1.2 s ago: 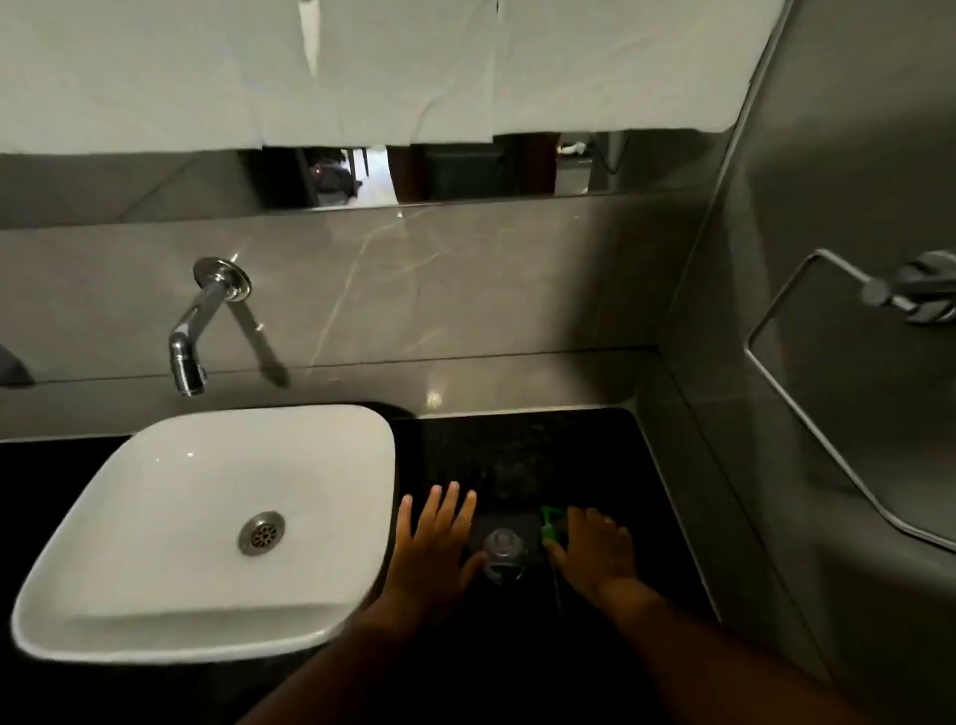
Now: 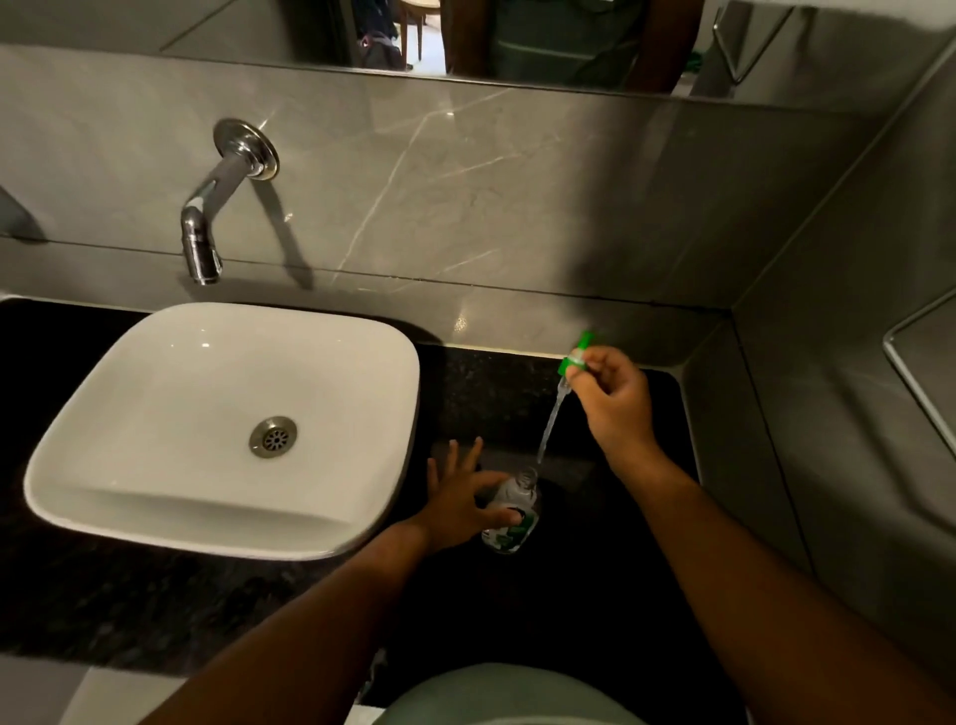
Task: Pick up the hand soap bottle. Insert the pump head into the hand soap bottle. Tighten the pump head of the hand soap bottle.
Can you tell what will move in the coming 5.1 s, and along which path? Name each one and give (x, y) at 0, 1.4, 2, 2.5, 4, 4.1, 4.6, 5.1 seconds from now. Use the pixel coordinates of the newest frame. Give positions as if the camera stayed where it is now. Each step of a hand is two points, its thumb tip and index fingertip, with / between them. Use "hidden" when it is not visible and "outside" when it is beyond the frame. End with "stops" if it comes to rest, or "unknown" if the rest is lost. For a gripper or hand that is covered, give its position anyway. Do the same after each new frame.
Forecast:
clear hand soap bottle: (512, 516) (517, 517) (517, 516) (520, 516) (524, 529) (524, 530) (519, 516) (514, 496)
green pump head with tube: (569, 372) (530, 466) (520, 462) (534, 465) (527, 468) stops
right hand: (570, 371)/(577, 362) (517, 490)/(535, 437) (520, 483)/(540, 430) (505, 487)/(540, 437) (517, 493)/(507, 458) (519, 491)/(507, 465) (510, 488)/(512, 463) (554, 479)/(558, 435)

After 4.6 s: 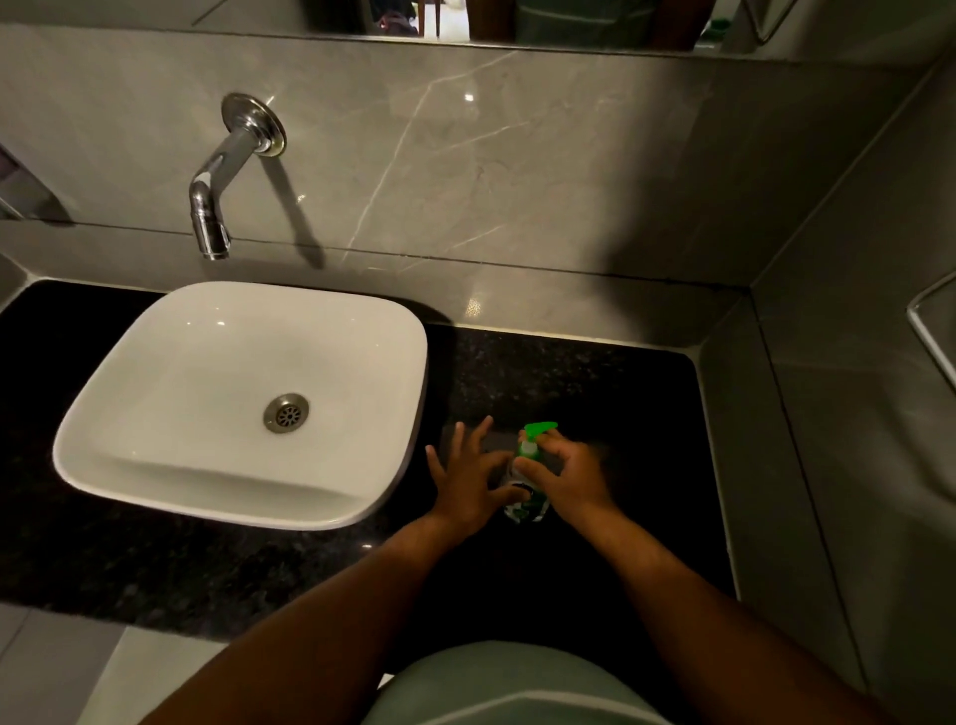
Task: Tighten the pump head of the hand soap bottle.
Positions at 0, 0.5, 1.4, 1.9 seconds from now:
clear hand soap bottle: (524, 493) (519, 473) stops
left hand: (527, 490)/(517, 463) (523, 488)/(511, 444) stops
right hand: (515, 465)/(518, 441) (557, 455)/(563, 411) (521, 454)/(525, 447) (527, 442)/(543, 428)

